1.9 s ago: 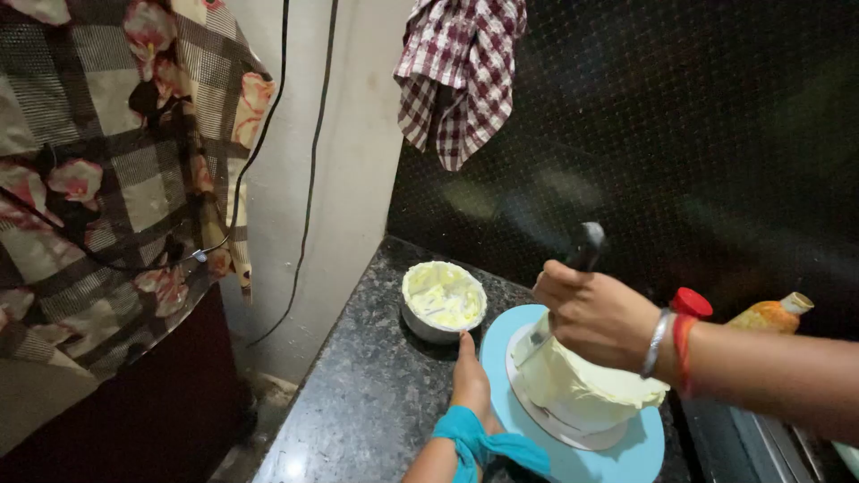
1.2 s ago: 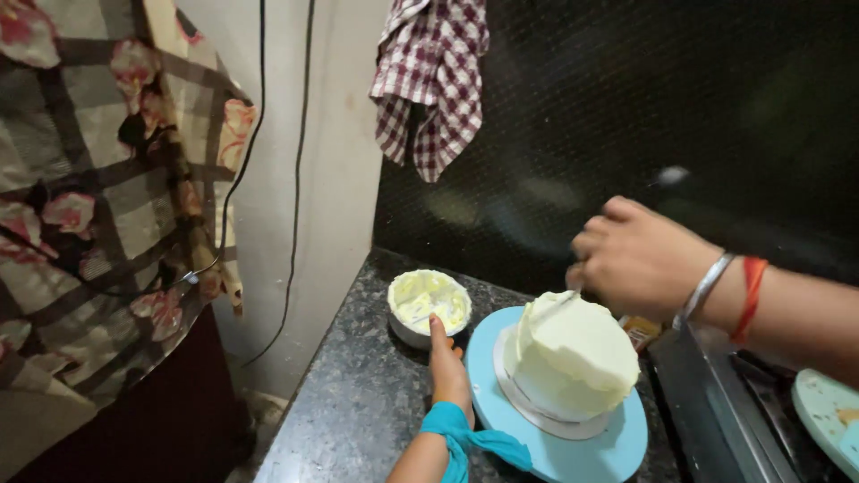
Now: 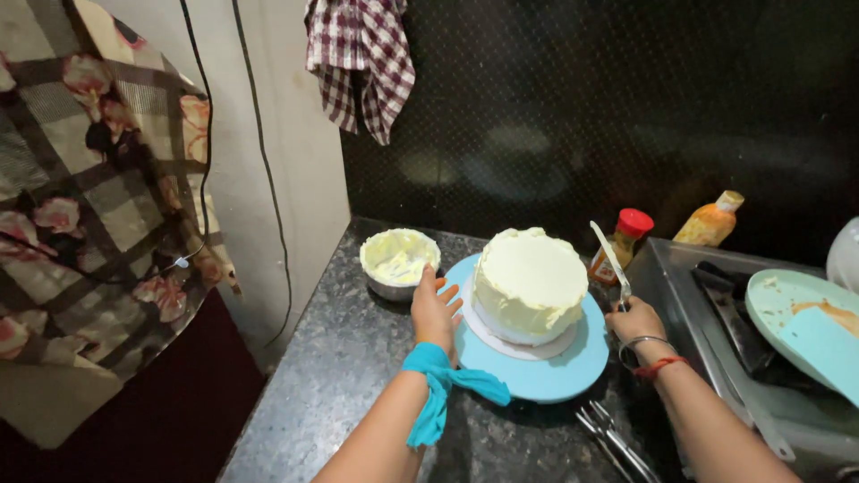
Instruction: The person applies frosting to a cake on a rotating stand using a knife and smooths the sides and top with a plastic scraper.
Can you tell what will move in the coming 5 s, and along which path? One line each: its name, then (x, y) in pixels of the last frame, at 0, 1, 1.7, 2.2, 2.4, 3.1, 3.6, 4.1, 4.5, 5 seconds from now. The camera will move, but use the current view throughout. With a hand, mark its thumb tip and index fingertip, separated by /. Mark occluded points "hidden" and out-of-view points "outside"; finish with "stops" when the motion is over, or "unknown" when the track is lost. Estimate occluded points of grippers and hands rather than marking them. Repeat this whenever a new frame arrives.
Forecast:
black-handled frosting knife: (617, 272) (615, 281) (622, 283) (642, 286) (673, 239) (439, 222) (426, 244) (457, 212) (481, 218) (460, 235)
left hand: (427, 269)/(442, 279) (440, 298)/(445, 299) (440, 292)/(451, 299) (418, 275)/(439, 281) (361, 224)/(387, 231) (332, 201)/(341, 219) (337, 210)/(393, 235) (339, 266)/(386, 289) (399, 282)/(430, 319) (408, 282)/(450, 305)
right hand: (608, 318)/(616, 314) (599, 330)/(608, 324) (603, 335)/(612, 331) (618, 337)/(628, 330) (647, 302)/(658, 295) (456, 209)/(447, 213) (433, 229)/(430, 238) (470, 208)/(473, 216) (506, 194)/(489, 214) (472, 248)/(490, 234)

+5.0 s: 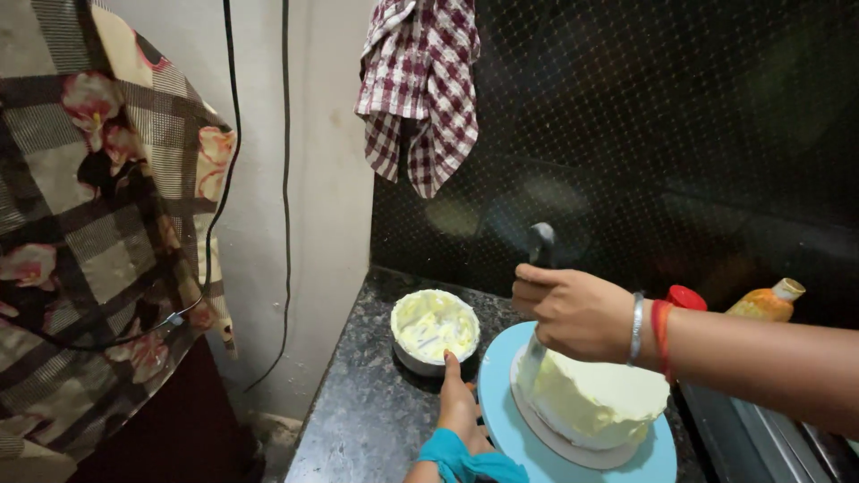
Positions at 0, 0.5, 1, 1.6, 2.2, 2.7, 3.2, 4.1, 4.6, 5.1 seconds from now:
black-handled frosting knife: (538, 322) (561, 255) (554, 267) (555, 324) (481, 307) (504, 309) (559, 310) (568, 257) (574, 248) (572, 265)
blue rotating cake stand: (576, 419) (578, 419) (579, 419) (578, 410) (572, 400) (572, 400) (572, 400) (577, 416) stops
left hand: (446, 351)/(487, 377) (454, 359)/(488, 374) (454, 352)/(487, 370) (434, 338)/(455, 356) (370, 314)/(392, 338) (380, 327)/(402, 356) (434, 361)/(465, 396) (453, 363)/(485, 388) (454, 364)/(474, 389) (431, 345)/(456, 370)
right hand: (555, 341)/(576, 325) (549, 315)/(571, 315) (556, 331)/(574, 319) (558, 338)/(578, 334) (491, 292)/(487, 299) (516, 298)/(511, 310) (569, 321)/(577, 319) (557, 334)/(580, 329) (557, 318)/(579, 313) (570, 347)/(588, 331)

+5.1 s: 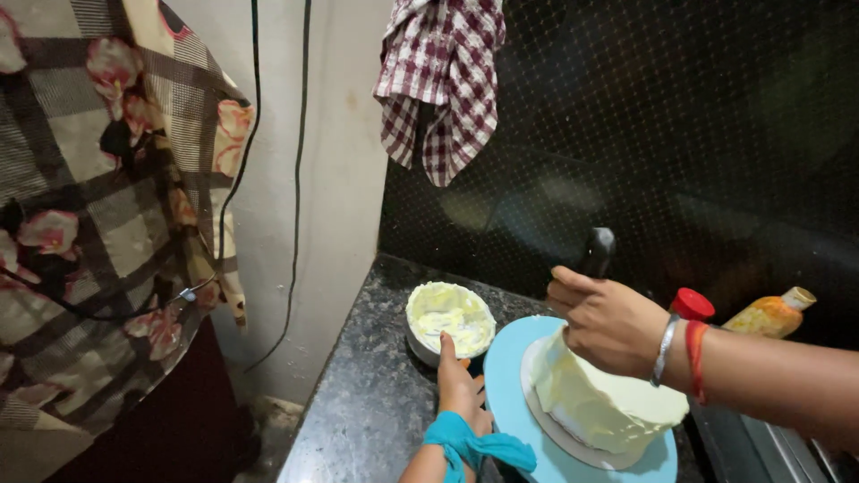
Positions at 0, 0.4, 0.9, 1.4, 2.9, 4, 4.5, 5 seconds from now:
black-handled frosting knife: (591, 264) (519, 298) (495, 323) (555, 314) (595, 268) (587, 254) (486, 297) (505, 291)
blue rotating cake stand: (581, 412) (580, 401) (580, 401) (580, 401) (580, 418) (573, 390) stops
pale yellow frosted cake: (607, 393) (614, 381) (614, 381) (614, 381) (608, 408) (602, 371) stops
left hand: (440, 337)/(463, 363) (410, 341)/(430, 363) (400, 335)/(413, 358) (433, 344)/(454, 374) (466, 355)/(495, 366) (427, 361)/(444, 383) (371, 298)/(383, 314) (379, 324)/(400, 347)
right hand: (584, 346)/(603, 332) (542, 282)/(532, 291) (509, 308)/(501, 319) (585, 296)/(563, 306) (576, 353)/(602, 343) (577, 334)/(580, 341) (496, 281)/(492, 287) (526, 283)/(521, 298)

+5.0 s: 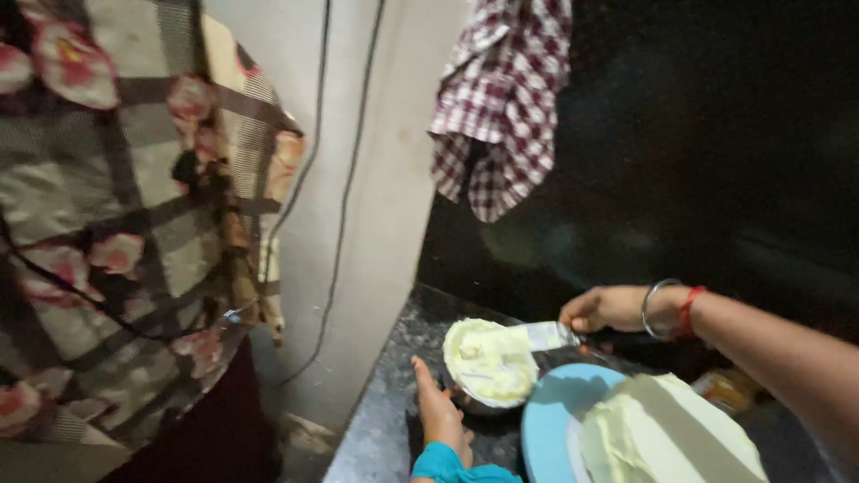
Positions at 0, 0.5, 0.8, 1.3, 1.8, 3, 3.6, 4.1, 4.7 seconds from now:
black-handled frosting knife: (552, 335) (630, 406) (634, 401) (651, 317) (661, 341) (523, 307) (478, 342) (492, 359) (492, 359)
blue rotating cake stand: (623, 448) (633, 481) outside outside outside (615, 479) stops
pale yellow frosted cake: (667, 435) outside outside (671, 481) outside (654, 462) stops
left hand: (414, 360)/(431, 382) (490, 403)/(506, 436) (497, 420)/(532, 443) (504, 421)/(545, 428) (503, 394)/(543, 394) (436, 265)/(449, 263) (445, 277)/(447, 277) (464, 279)/(463, 276) (809, 356)/(793, 345)
right hand: (576, 329)/(569, 344) (645, 422)/(666, 411) (644, 430)/(670, 420) (624, 391)/(648, 388) (644, 428)/(668, 413) (547, 337)/(541, 306) (513, 372)/(493, 334) (531, 326)/(524, 299) outside

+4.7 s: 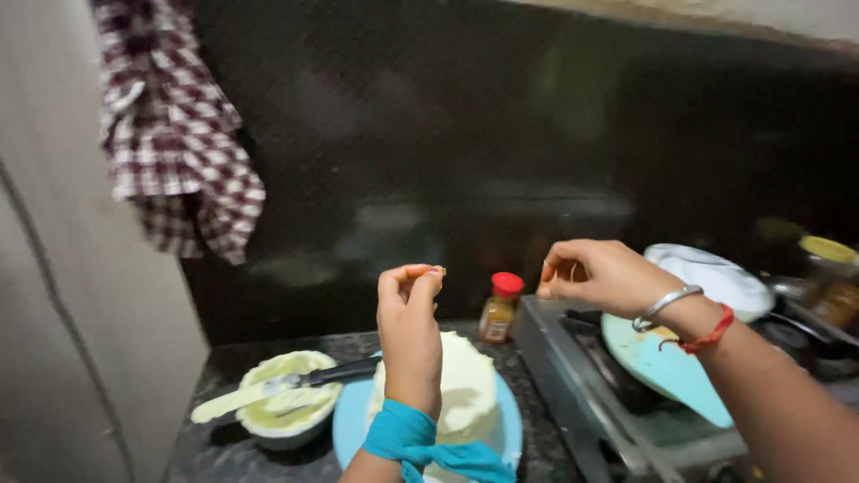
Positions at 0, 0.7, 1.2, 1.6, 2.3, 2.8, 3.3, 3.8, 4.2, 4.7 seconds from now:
light blue plastic scraper: (687, 378) (687, 378) (662, 368) (716, 359) (616, 368) (559, 388) (507, 414) (536, 395) (563, 382) (515, 402)
pale yellow frosted cake: (448, 389) (448, 389) (448, 389) (448, 389) (448, 389) (448, 389) (448, 389) (448, 389) (448, 389) (434, 413)
left hand: (430, 276)/(428, 271) (610, 329)/(605, 327) (635, 353)/(628, 349) (642, 364)/(625, 357) (601, 370)/(541, 350) (617, 373)/(520, 305) (437, 363)/(479, 334) (338, 351)/(420, 331) (326, 417)/(334, 433) (335, 444)/(337, 454)
right hand: (546, 292)/(550, 282) (682, 334)/(692, 327) (670, 390)/(690, 349) (734, 367)/(759, 330) (626, 384)/(604, 361) (560, 415)/(543, 384) (532, 404)/(509, 387) (560, 386)/(556, 368) (584, 390)/(593, 379) (526, 417)/(537, 404)

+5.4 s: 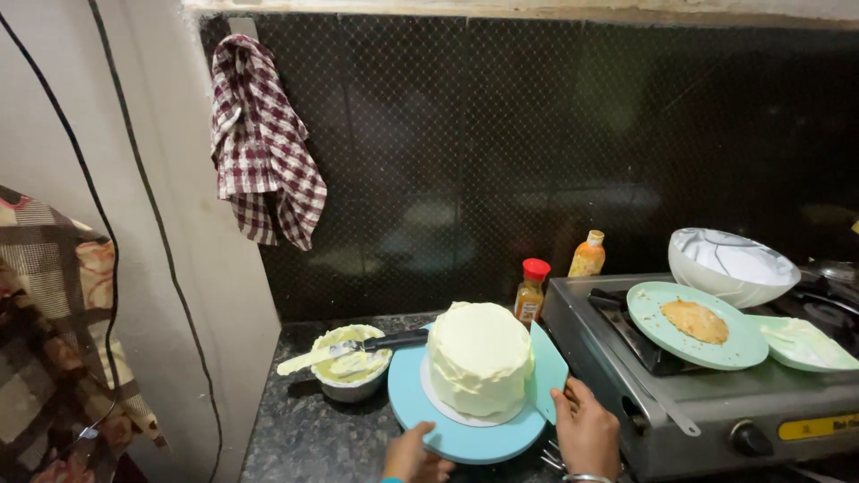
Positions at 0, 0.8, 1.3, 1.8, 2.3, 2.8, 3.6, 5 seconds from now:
light blue plastic scraper: (546, 370) (531, 372) (531, 375) (536, 377) (535, 379) stops
left hand: (434, 423)/(433, 438) (452, 427)/(452, 441) (464, 440)/(464, 453) (458, 431)/(455, 447) (438, 420)/(435, 439) (457, 439)/(447, 443) (479, 447)/(479, 442) (445, 437)/(439, 445)
right hand: (554, 392)/(568, 380) (533, 396)/(544, 381) (529, 402)/(543, 387) (533, 407)/(547, 393) (530, 410)/(546, 396) (519, 407)/(533, 391) (517, 413)/(536, 397) (523, 412)/(538, 399)

